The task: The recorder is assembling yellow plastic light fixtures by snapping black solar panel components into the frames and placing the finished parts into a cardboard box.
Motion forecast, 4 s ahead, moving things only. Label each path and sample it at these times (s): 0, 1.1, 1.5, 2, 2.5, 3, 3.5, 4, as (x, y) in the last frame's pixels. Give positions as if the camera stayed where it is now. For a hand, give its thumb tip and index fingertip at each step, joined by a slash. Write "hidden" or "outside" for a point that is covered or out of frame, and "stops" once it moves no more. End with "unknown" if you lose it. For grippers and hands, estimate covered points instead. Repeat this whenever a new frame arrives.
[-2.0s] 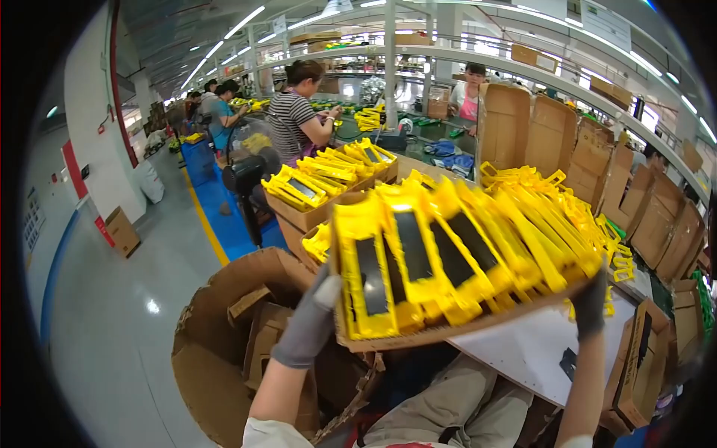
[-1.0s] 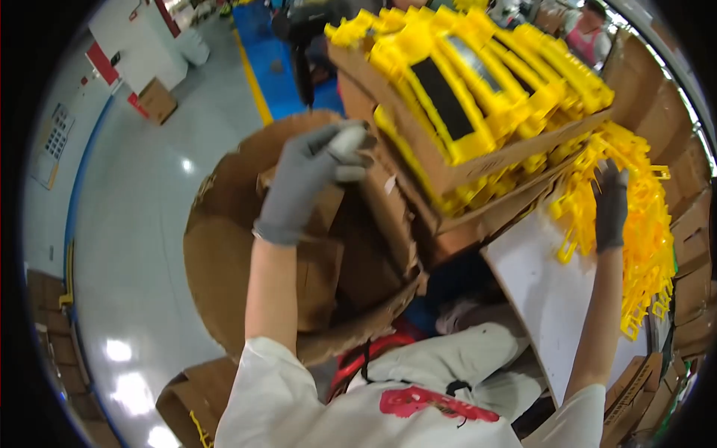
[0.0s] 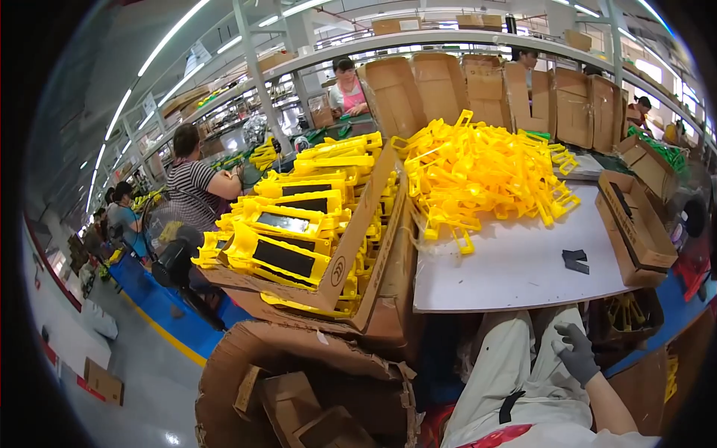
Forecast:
shallow cardboard tray: (334, 432) (510, 368) (516, 361) (541, 367) stops
heap of yellow plastic frames: (482, 174) (482, 174) (482, 174) (482, 181) (477, 189) (486, 189) (474, 196) (474, 196)
yellow plastic frame: hidden hidden hidden hidden (552, 216) (595, 228) (595, 228) (574, 254)
left hand: (306, 421)/(302, 423) (554, 303)/(549, 305) (555, 216)/(559, 206) (514, 174)/(508, 155) (518, 235)/(527, 213) (557, 194)/(556, 190) (613, 198)/(614, 189) (574, 254)/(573, 232)
right hand: (555, 346)/(559, 329) (594, 334)/(598, 300) (611, 311)/(616, 297) (630, 228)/(622, 201) (626, 223)/(616, 198) (619, 223)/(614, 200) (618, 223)/(614, 203) (622, 224)/(619, 203)

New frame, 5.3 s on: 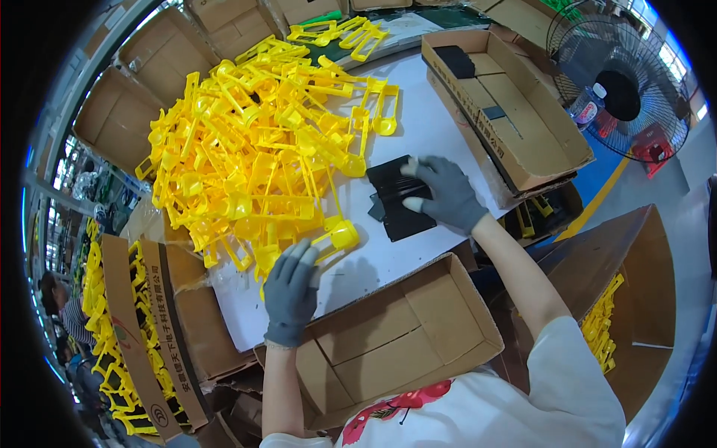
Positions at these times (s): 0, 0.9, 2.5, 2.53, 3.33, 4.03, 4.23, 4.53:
yellow plastic frame: hidden (265, 288) (391, 357) (393, 357) (443, 316) (434, 316) stops
yellow plastic frame: (317, 249) (325, 257) (325, 257) (325, 257) (325, 257) (317, 271) (300, 300) (315, 327)
black rectangular panel: hidden (403, 287) (392, 361) (395, 361) (443, 323) stops
black rectangular panel: hidden hidden (409, 235) (409, 235) (409, 235) (413, 236) (422, 254) (408, 325)
left hand: (315, 269)/(313, 248) (263, 272)/(268, 254) (374, 361)/(376, 349) (376, 359)/(378, 349) (426, 297)/(404, 291) (364, 261)/(340, 251) (311, 326)/(292, 298) (301, 372)/(297, 334)
right hand: (409, 203)/(408, 176) (413, 276)/(409, 242) (417, 350)/(420, 330) (419, 350)/(423, 332) (458, 278)/(458, 266) (428, 241)/(435, 227) (437, 252)/(445, 243) (425, 318)/(427, 308)

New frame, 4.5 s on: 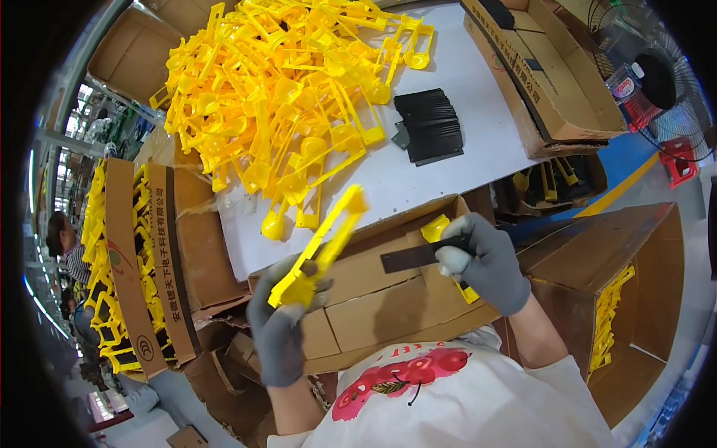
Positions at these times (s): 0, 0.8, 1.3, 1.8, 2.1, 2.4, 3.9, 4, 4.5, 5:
yellow plastic frame: (319, 249) (393, 256) (401, 264) (403, 289) (404, 291) (415, 273) (413, 264) stops
yellow plastic frame: (327, 166) (327, 166) (327, 166) (327, 166) (327, 166) (327, 166) (387, 255) (389, 256) (386, 286) (372, 290)
black rectangular panel: (423, 254) (411, 262) (411, 267) (406, 294) (406, 294) (419, 277) (422, 277) (422, 277) (422, 277) (416, 265)
black rectangular panel: hidden hidden hidden hidden hidden (435, 154) (399, 258) (401, 259) (391, 288) (378, 291)
left hand: (298, 299)/(298, 257) (360, 277)/(365, 262) (373, 282)/(380, 269) (385, 294)/(388, 283) (386, 293)/(391, 287) (395, 265)/(383, 261) (359, 274)/(367, 255) (364, 274)/(372, 255) (369, 291)/(372, 279) (353, 281)/(352, 275)
right hand: (443, 251)/(445, 240) (429, 264)/(428, 255) (428, 265)/(436, 257) (433, 292)/(443, 274) (437, 298)/(448, 282) (438, 170)/(435, 153) (419, 254)/(420, 242) (421, 254)/(419, 240) (415, 285)/(425, 268) (422, 275)/(437, 267)

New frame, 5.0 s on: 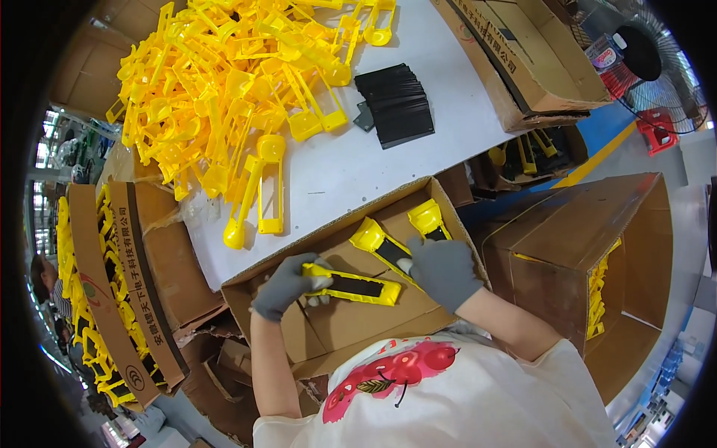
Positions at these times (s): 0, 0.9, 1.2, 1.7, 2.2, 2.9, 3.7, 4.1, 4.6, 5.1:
yellow plastic frame: (390, 252) (403, 268) stops
yellow plastic frame: (351, 286) (383, 274) stops
yellow plastic frame: (244, 203) (244, 203) (247, 205) (234, 212) (325, 244) (368, 259) (362, 298) (326, 305) (332, 289) (332, 289)
black rectangular panel: (394, 255) (411, 272) stops
black rectangular panel: (356, 287) (384, 279) stops
black rectangular panel: hidden (403, 137) (400, 136) (399, 138) (408, 215) (371, 263) (367, 300) (332, 306) (334, 292) (334, 292)
left hand: (330, 277)/(329, 270) (225, 238)/(219, 216) (232, 249)/(235, 215) (218, 248)/(217, 232) (286, 265)/(293, 246) (343, 278)/(348, 260) (348, 301)/(351, 288) (311, 298)/(310, 290) (277, 185)/(275, 152) (256, 176)/(252, 149)
right hand: (402, 263)/(418, 253) (409, 139)/(404, 122) (406, 140)/(394, 117) (402, 151)/(399, 129) (415, 200)/(412, 190) (395, 250)/(397, 237) (398, 285)/(406, 272) (402, 166)/(397, 146) (400, 150)/(394, 132) (396, 144)/(396, 130)

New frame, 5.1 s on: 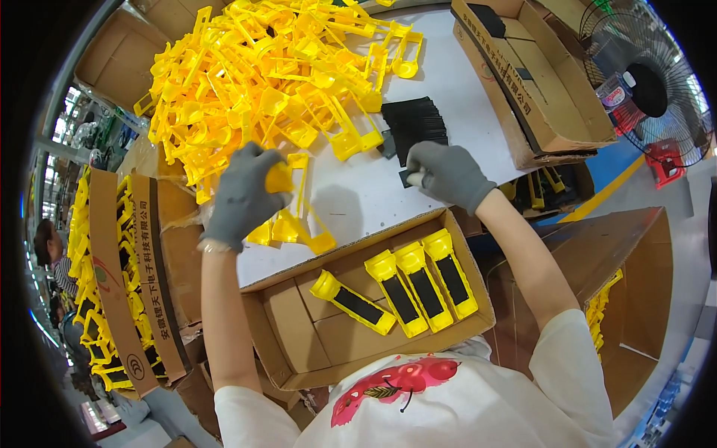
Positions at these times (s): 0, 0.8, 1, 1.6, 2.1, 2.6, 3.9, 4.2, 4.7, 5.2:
yellow plastic frame: (300, 211) (366, 279) (375, 281) (370, 313) (313, 328) (333, 314) stops
yellow plastic frame: (263, 204) (263, 204) (263, 204) (263, 204) (263, 204) (264, 203) (376, 280) (377, 281) (379, 282) (358, 317)
black rectangular panel: (421, 177) (381, 276) (385, 280) (374, 314) (318, 330) (338, 313) stops
black rectangular panel: hidden (422, 176) (422, 176) (422, 176) (419, 175) (416, 167) (384, 281) (384, 282) (386, 283) (363, 317)
left hand: (280, 194)/(278, 168) (340, 290)/(346, 273) (350, 296)/(355, 279) (351, 319)/(354, 305) (297, 323)/(289, 316) (279, 227)/(267, 214) (341, 294)/(346, 280) (346, 296)/(352, 282) (356, 297)/(361, 285) (337, 325)/(340, 312)
right hand: (414, 176)/(414, 162) (408, 268)/(407, 255) (410, 270)/(409, 260) (399, 307)/(405, 292) (417, 185)/(414, 170) (409, 183)/(410, 167) (401, 274)/(408, 263) (400, 279)/(406, 270) (406, 280)/(420, 254) (388, 311)/(397, 294)

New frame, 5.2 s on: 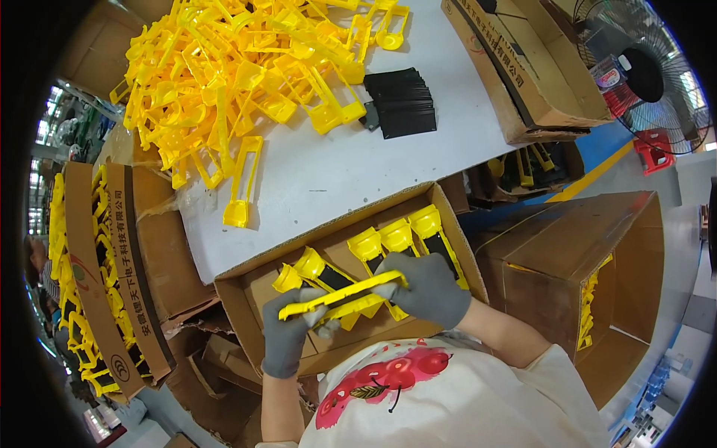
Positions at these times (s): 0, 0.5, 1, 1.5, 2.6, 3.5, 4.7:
heap of yellow plastic frames: (233, 81) (233, 81) (233, 81) (233, 81) (233, 81) (233, 81) (231, 60)
yellow plastic frame: (343, 300) (285, 313) (303, 303) stops
yellow plastic frame: (243, 181) (243, 181) (240, 182) (320, 227) (359, 254) (250, 328) (283, 309)
black rectangular panel: (348, 300) (289, 314) (306, 306) stops
black rectangular panel: hidden (404, 135) (404, 135) (392, 221) (369, 257) (257, 327) (288, 313)
left hand: (321, 310)/(324, 295) (270, 306)/(257, 298) (230, 213)/(216, 204) (292, 257)/(294, 238) (334, 277)/(336, 261) (232, 330)/(229, 319) (301, 144)/(302, 114)
right hand: (375, 293)/(384, 274) (401, 133)/(399, 118) (401, 143)/(397, 125) (406, 221)/(401, 204) (394, 247)/(418, 198) (393, 170)/(395, 157) (392, 156)/(393, 137)

